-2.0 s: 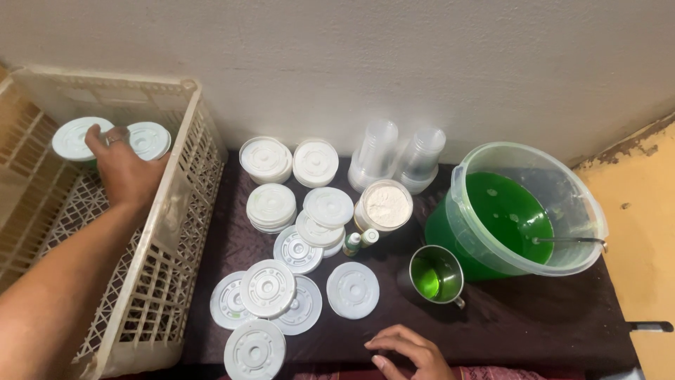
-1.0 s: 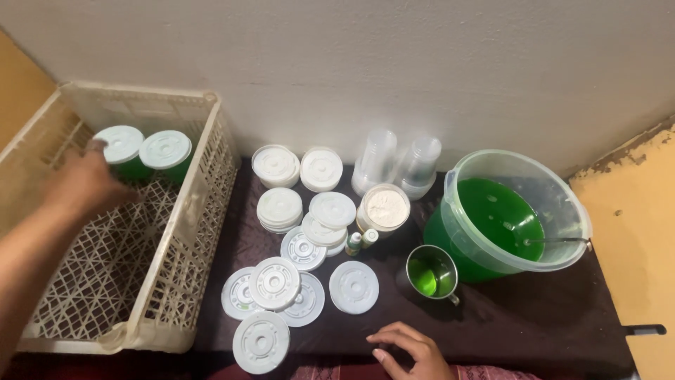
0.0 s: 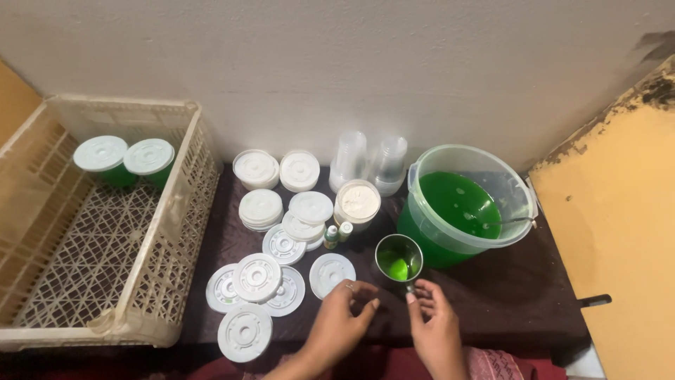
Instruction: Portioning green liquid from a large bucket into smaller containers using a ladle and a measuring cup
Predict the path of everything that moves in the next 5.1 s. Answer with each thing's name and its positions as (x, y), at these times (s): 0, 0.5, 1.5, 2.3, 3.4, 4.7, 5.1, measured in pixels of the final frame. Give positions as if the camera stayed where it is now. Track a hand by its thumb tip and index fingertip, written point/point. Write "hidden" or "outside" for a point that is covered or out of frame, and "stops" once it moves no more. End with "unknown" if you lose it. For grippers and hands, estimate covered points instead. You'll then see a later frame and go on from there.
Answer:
steel ladle: (510, 222) (510, 222) (513, 225) (489, 208) (480, 189) (472, 219) (459, 193)
left hand: (376, 302)/(378, 294) (395, 290)/(392, 299) (396, 291)/(405, 307) (386, 294)/(386, 319) (381, 292)/(378, 318) stops
right hand: (410, 297)/(415, 284) (397, 309)/(397, 295) (529, 218)/(528, 223) (500, 201)/(505, 201) (492, 182)/(496, 187) (474, 209)/(496, 220) (463, 187)/(466, 189)

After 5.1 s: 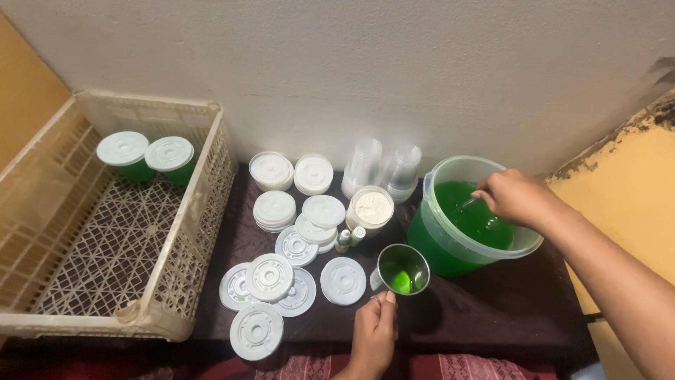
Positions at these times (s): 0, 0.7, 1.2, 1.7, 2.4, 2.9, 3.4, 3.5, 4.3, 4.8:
steel ladle: (469, 202) (477, 221) (499, 218) (493, 219) (512, 208) (509, 198) (506, 222) (504, 223) (516, 192) (508, 216)
right hand: (474, 196)/(477, 198) (480, 208)/(486, 218) (505, 215)/(527, 224) (516, 201)/(521, 221) (556, 175)/(562, 201) (556, 181)/(556, 189) (536, 202)/(537, 217) (538, 202)/(538, 214) (577, 190)/(576, 195) (544, 219)/(547, 219)

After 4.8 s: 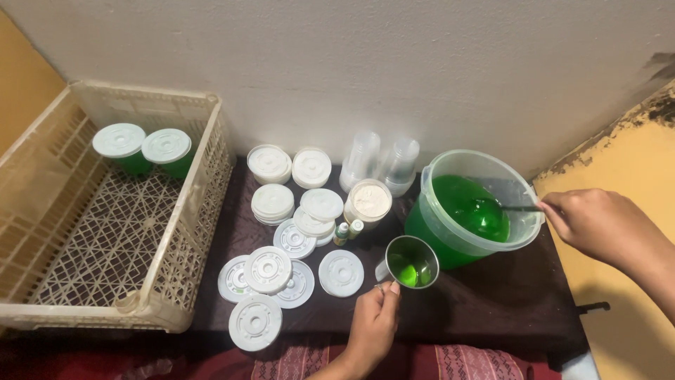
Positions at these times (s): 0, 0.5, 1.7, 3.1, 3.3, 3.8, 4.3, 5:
steel measuring cup with handle: (409, 263) (410, 263) (408, 259) (419, 250) (420, 246) (430, 238) stops
steel ladle: (506, 208) (490, 208) (498, 214) (513, 199) stops
left hand: (396, 284)/(391, 313) (396, 285)/(390, 314) (393, 279)/(389, 311) (403, 268)/(392, 296) (402, 264)/(390, 293) (413, 255)/(401, 284) stops
right hand: (542, 211)/(544, 211) (536, 193)/(534, 205) (556, 197)/(554, 212) (586, 178)/(577, 194) (588, 175)/(576, 193) (589, 176)/(581, 194) (591, 172)/(581, 192) (595, 170)/(585, 189)

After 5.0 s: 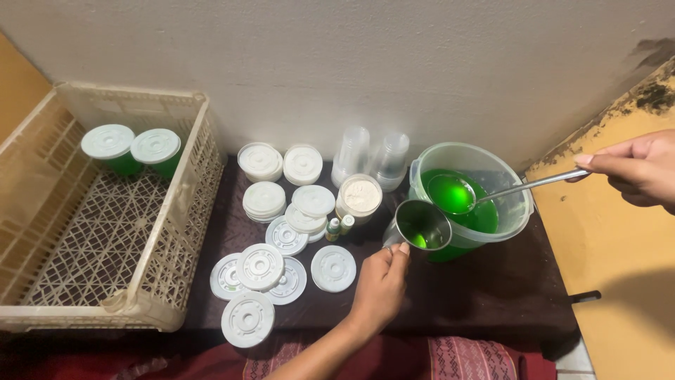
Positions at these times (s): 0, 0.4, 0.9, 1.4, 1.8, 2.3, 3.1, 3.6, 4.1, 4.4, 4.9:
steel ladle: (500, 193) (492, 198) (481, 205) (474, 214) (474, 215) (477, 206) (479, 199) (480, 195) stops
right hand: (578, 159)/(569, 178) (571, 162)/(563, 178) (556, 170)/(548, 185) (541, 181)/(537, 197) (539, 185)/(535, 206) (545, 183)/(544, 199) (555, 180)/(552, 191) (557, 177)/(554, 191) (564, 179)/(559, 195) (566, 184)/(561, 196) (568, 187)/(563, 201)

